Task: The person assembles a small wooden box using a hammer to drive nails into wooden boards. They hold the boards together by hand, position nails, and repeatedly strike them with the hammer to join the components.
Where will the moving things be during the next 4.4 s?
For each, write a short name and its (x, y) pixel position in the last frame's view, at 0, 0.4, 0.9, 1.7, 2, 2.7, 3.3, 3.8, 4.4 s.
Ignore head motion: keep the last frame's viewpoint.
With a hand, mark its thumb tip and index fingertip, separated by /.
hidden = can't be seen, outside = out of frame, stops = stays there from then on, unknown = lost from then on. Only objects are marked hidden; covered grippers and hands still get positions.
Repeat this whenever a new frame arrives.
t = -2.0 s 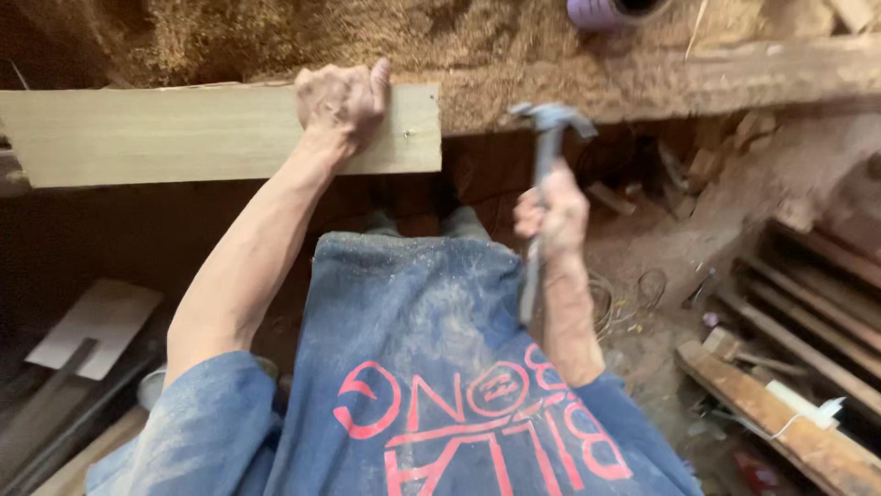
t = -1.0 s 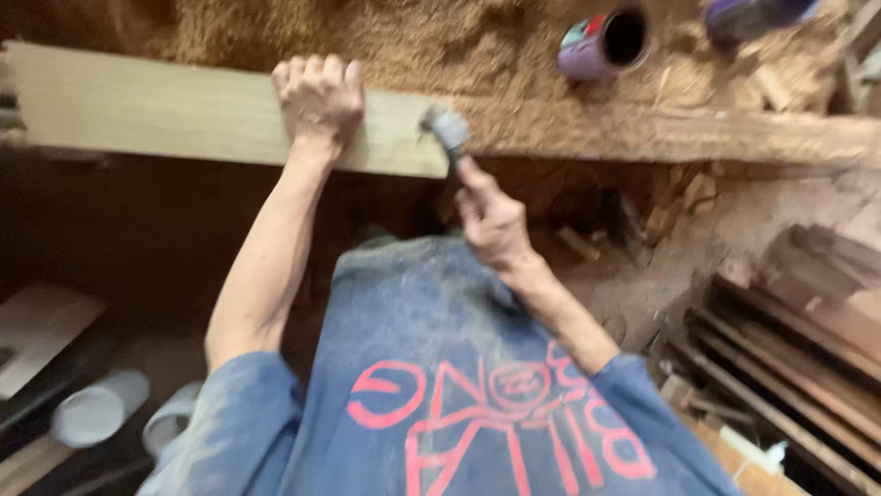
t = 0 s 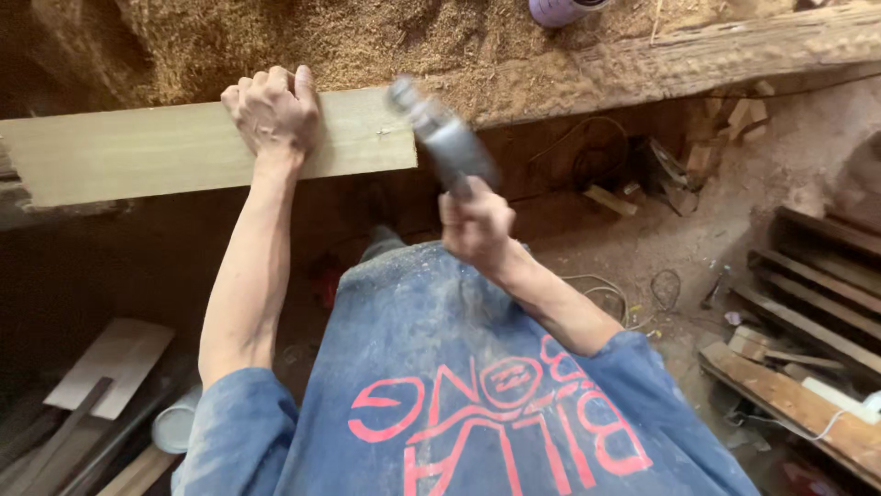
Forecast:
claw hammer: (454, 168) (502, 153) (448, 192) (463, 175) (504, 167) (495, 181) (530, 108) (486, 35) (178, 37)
open wooden box frame: (207, 146) (216, 142) (223, 157) (230, 171) (238, 163) (269, 146) outside (121, 11) outside
left hand: (298, 64)/(288, 82) (287, 64)/(278, 86) (276, 81)/(269, 105) (339, 106)/(325, 134) (369, 122)/(337, 95) (381, 151)/(392, 79) (69, 11)/outside (9, 28)/outside outside
right hand: (442, 190)/(445, 165) (505, 150)/(511, 124) (459, 176)/(457, 157) (464, 158)/(470, 138) (499, 152)/(509, 134) (502, 173)/(507, 147) (515, 108)/(527, 76) (476, 33)/outside (219, 49)/outside

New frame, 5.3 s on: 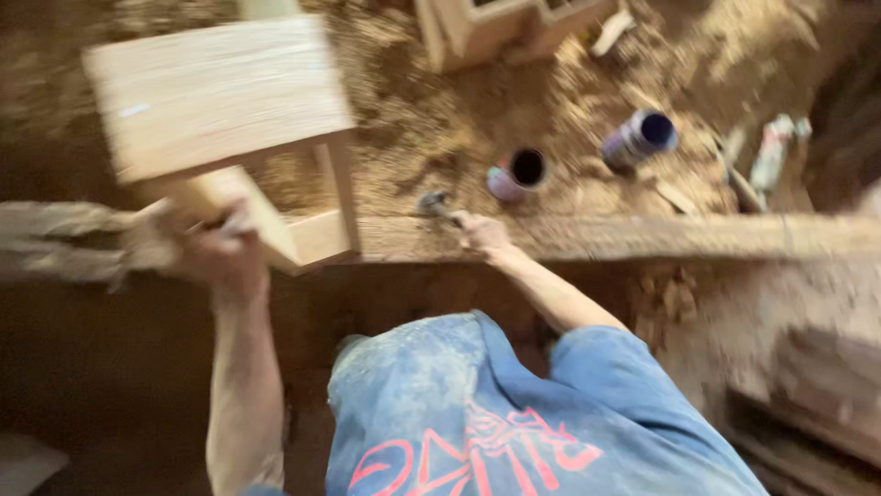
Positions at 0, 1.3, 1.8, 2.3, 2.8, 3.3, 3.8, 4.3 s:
claw hammer: (461, 220) (438, 270) stops
open wooden box frame: (241, 145) (235, 152) (245, 151) (251, 137) (255, 136) (247, 139) (247, 143) (261, 135)
left hand: (218, 197)/(170, 185) (249, 190)/(214, 202) (254, 185)/(224, 198) (268, 193)/(228, 195) (269, 180)/(234, 190) (264, 182)/(229, 187) (267, 183)/(230, 190) (280, 189)/(243, 185)
right hand: (460, 226)/(453, 210) (497, 207)/(497, 200) (498, 202)/(495, 195) (510, 191)/(505, 185) (504, 193)/(496, 187) (513, 201)/(503, 197) (524, 189)/(513, 184) (275, 88)/(276, 92)

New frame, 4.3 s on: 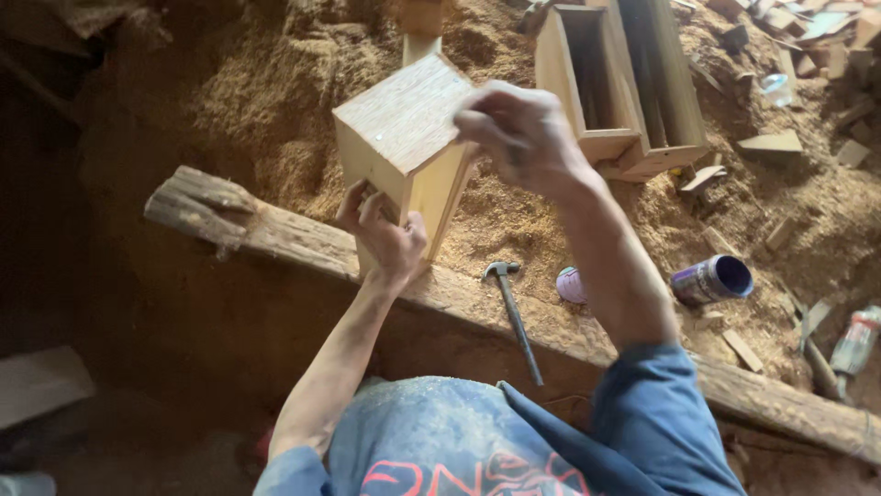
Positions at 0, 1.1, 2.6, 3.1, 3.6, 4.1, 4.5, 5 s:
claw hammer: (513, 314) (513, 314) (563, 206) (526, 151) (481, 165) (503, 174) (508, 197) (512, 204)
open wooden box frame: (409, 165) (406, 194) (410, 178) (408, 181) (410, 177) (412, 180) (404, 178) (407, 173)
small steel nail: hidden (397, 139) (397, 147) (398, 155) (395, 154) (395, 162) (386, 170) (386, 170)
left hand: (400, 211)/(382, 196) (410, 157)/(409, 135) (420, 154)/(425, 154) (424, 160)/(426, 154) (413, 158)/(419, 160) (406, 162)/(416, 166) (434, 197)/(383, 109) (443, 177)/(371, 121)
right hand: (469, 123)/(463, 128) (413, 134)/(420, 136) (595, 216)/(594, 175) (572, 167)/(574, 122) (542, 184)/(541, 145) (534, 200)/(533, 167) (522, 215)/(520, 174) (530, 218)/(532, 177)

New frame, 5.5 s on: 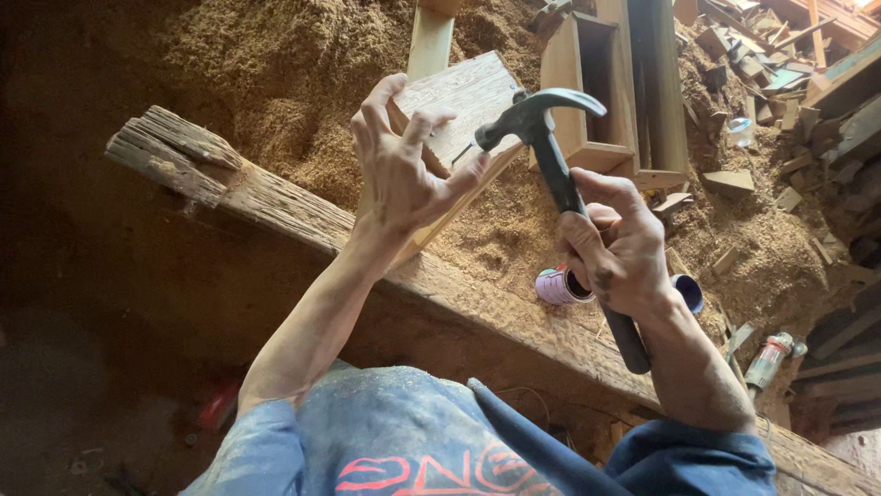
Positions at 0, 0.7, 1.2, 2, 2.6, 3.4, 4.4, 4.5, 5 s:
claw hammer: (573, 207) (661, 151) (738, 158) (710, 265) (615, 201) (542, 213) (523, 349) (528, 335) (531, 345)
open wooden box frame: (443, 157) (446, 154) (445, 153) (447, 155) (442, 153) (443, 154) (410, 230) (391, 244) (378, 249)
left hand: (472, 156)/(441, 121) (468, 152)/(442, 124) (479, 170)/(432, 118) (474, 172)/(433, 129) (475, 174)/(433, 130) (471, 179)/(430, 135) (452, 275)/(506, 220) (434, 293)/(481, 242) (411, 289)/(426, 240)
right hand: (570, 221)/(574, 175) (636, 194)/(643, 167) (695, 183)/(707, 148) (696, 232)/(688, 211) (622, 255)/(634, 224) (584, 233)/(594, 205) (520, 353)/(528, 337) (528, 344)/(535, 326) (557, 302)/(555, 297)

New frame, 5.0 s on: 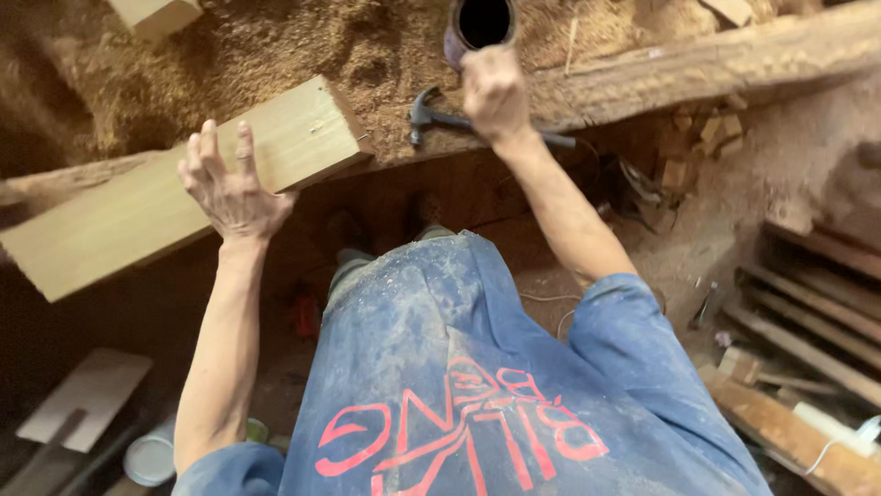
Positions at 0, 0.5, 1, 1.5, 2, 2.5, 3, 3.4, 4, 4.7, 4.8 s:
claw hammer: (475, 127) (475, 127) (475, 127) (475, 127) (475, 127) (475, 127) (469, 174) (435, 210) (373, 221) (387, 204) (385, 198)
open wooden box frame: (186, 189) (207, 196) (209, 175) (190, 181) (178, 181) stops
small steel nail: hidden hidden hidden hidden hidden (369, 170) (331, 136) (335, 146) (332, 159) stops
left hand: (289, 181)/(240, 125) (212, 206)/(221, 221) (206, 186)/(198, 201) (207, 187)/(191, 199) (367, 191)/(352, 177) (369, 174)/(369, 168) (339, 139)/(336, 133) (342, 149)/(338, 146) (334, 155)/(333, 152) (345, 186)/(297, 101) (341, 181)/(304, 97)
right hand: (476, 70)/(471, 64) (500, 60)/(503, 53) (499, 68)/(504, 60) (511, 53)/(516, 43) (428, 144)/(421, 140) (448, 141)/(452, 128) (460, 186)/(470, 169) (423, 213)/(426, 206) (362, 228)/(369, 202) (376, 213)/(382, 195) (374, 219)/(379, 199)

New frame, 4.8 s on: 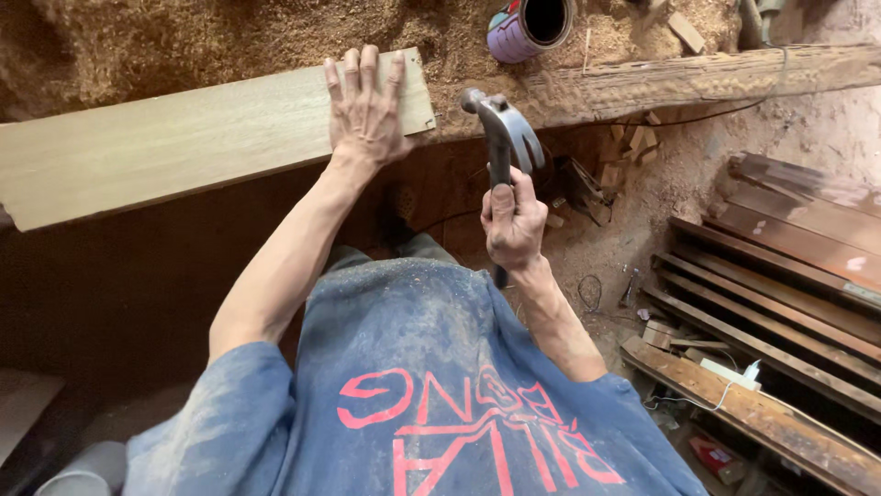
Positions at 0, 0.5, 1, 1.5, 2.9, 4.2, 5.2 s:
claw hammer: (500, 168) (593, 178) (604, 159) (482, 192) (509, 168) (615, 218) (456, 187)
left hand: (410, 145)/(393, 48) (384, 124)/(400, 53) (384, 118)/(401, 48) (389, 126)/(400, 50) (420, 138)/(399, 60) (378, 133)/(391, 61) (395, 129)/(384, 54)
right hand: (495, 189)/(489, 168) (537, 194)/(528, 178) (580, 195)/(561, 173) (480, 195)/(469, 196) (497, 184)/(490, 190) (501, 208)/(496, 216) (456, 178)/(450, 186)

